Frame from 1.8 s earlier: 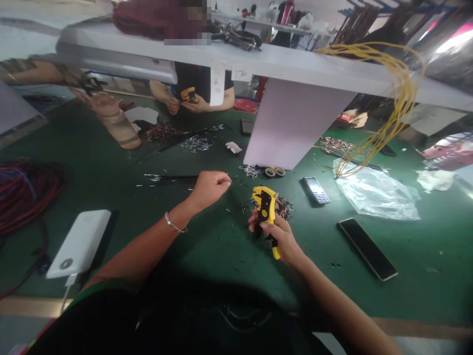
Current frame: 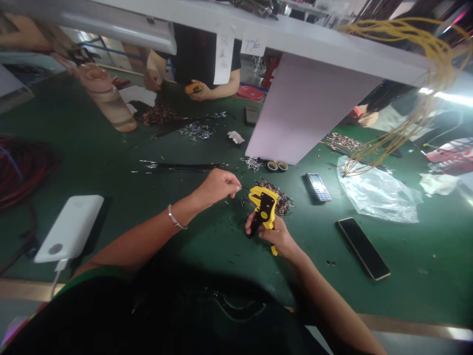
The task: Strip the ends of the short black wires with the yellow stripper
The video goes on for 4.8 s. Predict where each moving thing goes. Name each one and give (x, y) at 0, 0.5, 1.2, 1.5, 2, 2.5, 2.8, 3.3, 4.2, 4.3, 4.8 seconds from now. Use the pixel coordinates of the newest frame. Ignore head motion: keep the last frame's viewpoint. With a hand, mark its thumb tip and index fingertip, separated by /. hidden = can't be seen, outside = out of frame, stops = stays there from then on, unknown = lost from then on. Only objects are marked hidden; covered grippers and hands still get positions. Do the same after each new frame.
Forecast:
yellow and black wire stripper: (265, 207) (262, 207) (259, 210) (257, 208) (257, 208) (263, 209) (264, 209) (263, 210) (256, 209) stops
short black wires: (243, 189) (242, 189) (239, 189) (239, 187) stops
left hand: (239, 188)/(239, 192) (239, 188)/(239, 192) (237, 188)/(238, 191) (237, 186)/(238, 190) (234, 185)/(236, 188) (231, 182)/(233, 185) (230, 183)/(233, 186) stops
right hand: (256, 235)/(250, 219) (250, 228)/(250, 220) (246, 227)/(248, 223) (243, 226)/(246, 222) (243, 225)/(246, 222) (249, 230)/(249, 223) (251, 231)/(250, 222) (250, 232)/(249, 223) (246, 230)/(247, 225) stops

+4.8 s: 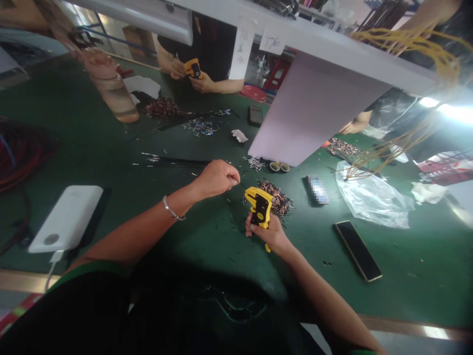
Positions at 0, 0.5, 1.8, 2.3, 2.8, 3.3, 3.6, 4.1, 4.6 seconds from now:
yellow and black wire stripper: (260, 207) (259, 206) (258, 204) (254, 202) (258, 201) (265, 201) (274, 199) (281, 199) (281, 199)
short black wires: (242, 183) (241, 182) (241, 183) (239, 182) (240, 183) (244, 183) (242, 182) (251, 201) (253, 204)
left hand: (234, 182)/(239, 186) (235, 181)/(238, 184) (235, 182)/(238, 186) (234, 181)/(237, 185) (236, 182)/(238, 186) (236, 182)/(239, 185) (236, 181)/(239, 184) (244, 199)/(248, 205) (245, 204)/(249, 209)
right hand: (248, 226)/(250, 223) (246, 225)/(249, 222) (243, 219)/(248, 220) (243, 217)/(249, 218) (245, 214)/(251, 215) (248, 215)/(253, 216) (258, 214)/(261, 211) (264, 212)/(263, 208) (263, 212)/(264, 208)

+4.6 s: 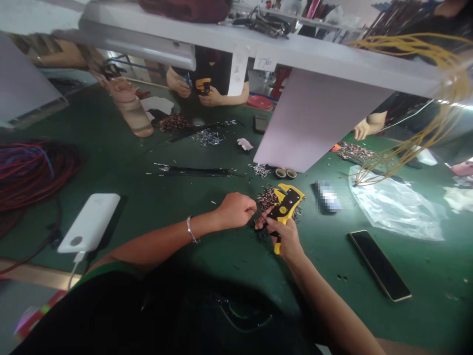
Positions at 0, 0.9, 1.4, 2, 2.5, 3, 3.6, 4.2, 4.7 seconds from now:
yellow and black wire stripper: (285, 205) (281, 209) (280, 207) (282, 206) (276, 209) (271, 214) (268, 215) stops
short black wires: (257, 211) (259, 218) (254, 222) (254, 221) (249, 197) (249, 197) (246, 197) (246, 200) (246, 201)
left hand: (249, 210)/(254, 216) (251, 216)/(257, 222) (248, 222)/(250, 227) (249, 222)/(250, 225) (245, 197)/(244, 201) (246, 196)/(244, 199) (245, 198)/(243, 199) (242, 199)/(242, 200) (241, 200)/(241, 201)
right hand: (267, 218)/(268, 214) (262, 226)/(264, 220) (263, 226)/(265, 218) (264, 224)/(268, 216) (262, 233)/(261, 221) (258, 241)/(255, 228) (258, 242)/(254, 229) (255, 242)/(253, 230) (253, 237)/(253, 233)

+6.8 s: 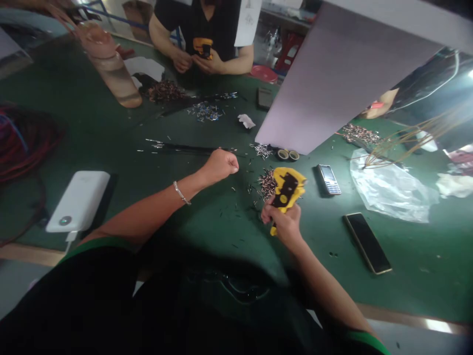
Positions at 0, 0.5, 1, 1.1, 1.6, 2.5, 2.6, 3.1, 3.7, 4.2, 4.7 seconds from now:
yellow and black wire stripper: (286, 191) (282, 191) (237, 214) (230, 220) (241, 225) (241, 225) (241, 225) (241, 225) (232, 223) (273, 188) (280, 186)
short black wires: (240, 170) (246, 169) (243, 160) (243, 161) (252, 180) (261, 197) (261, 197) (253, 186) (241, 166) (239, 161) (248, 174)
left hand: (237, 172)/(238, 175) (238, 170)/(239, 174) (235, 160)/(238, 167) (236, 162)/(240, 169) (246, 175)/(247, 182) (251, 197)/(249, 204) (251, 198)/(249, 205) (244, 182)/(245, 189) (236, 164)/(238, 169) (233, 160)/(236, 162) (240, 172)/(243, 177)
right hand: (262, 207)/(267, 204) (261, 207)/(265, 201) (244, 226)/(245, 215) (240, 230)/(241, 217) (256, 210)/(255, 203) (269, 203)/(262, 203) (269, 203)/(262, 204) (282, 193)/(280, 181) (243, 232)/(240, 220) (277, 204)/(263, 195) (277, 210)/(262, 191)

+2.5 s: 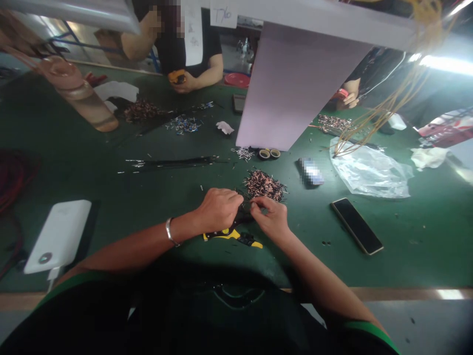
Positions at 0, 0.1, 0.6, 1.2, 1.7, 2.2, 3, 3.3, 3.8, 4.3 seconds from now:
yellow and black wire stripper: (228, 233) (228, 233) (228, 233) (219, 231) (248, 191) (255, 188) (252, 192) (250, 192) stops
short black wires: (246, 200) (246, 200) (236, 190) (221, 173) (219, 168) (229, 180) (229, 185) (237, 199) stops
left hand: (236, 202)/(235, 209) (235, 203)/(235, 210) (227, 188)/(229, 195) (216, 172)/(219, 176) (213, 168)/(216, 170) (221, 179)/(225, 183) (221, 182)/(225, 186) (229, 192)/(234, 198) (236, 200)/(238, 208) (236, 199)/(244, 203)
right hand: (255, 205)/(249, 206) (255, 205)/(249, 206) (267, 192)/(263, 182) (234, 238)/(230, 226) (260, 205)/(247, 198) (262, 211)/(245, 195) (250, 220)/(243, 197) (248, 220)/(242, 199) (247, 219)/(244, 211) (249, 215)/(246, 200)

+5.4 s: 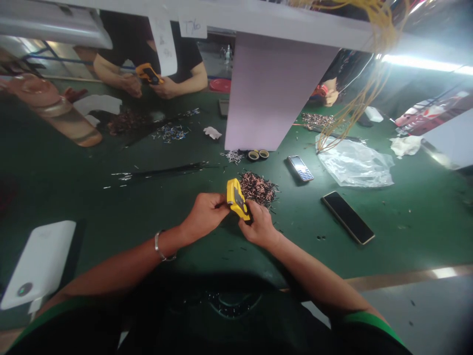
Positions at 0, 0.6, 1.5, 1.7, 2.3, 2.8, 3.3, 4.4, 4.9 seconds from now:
yellow and black wire stripper: (238, 201) (249, 192) (246, 196) (245, 197) (245, 200) (243, 202) (243, 203) (239, 200) (246, 198)
short black wires: (228, 205) (234, 198) (213, 179) (213, 180) (216, 185) (220, 188) (220, 189) (220, 186) (225, 187)
left hand: (229, 205)/(233, 212) (230, 198)/(231, 200) (210, 177)/(208, 180) (209, 178)/(208, 181) (214, 184)/(211, 185) (217, 187)/(215, 189) stops
right hand: (243, 218)/(239, 203) (248, 209)/(247, 205) (246, 224)/(237, 208) (244, 229)/(233, 212) (243, 233)/(232, 214) (241, 234)/(230, 216) (238, 232)/(234, 219) (234, 227)/(235, 220) (240, 226)/(239, 217)

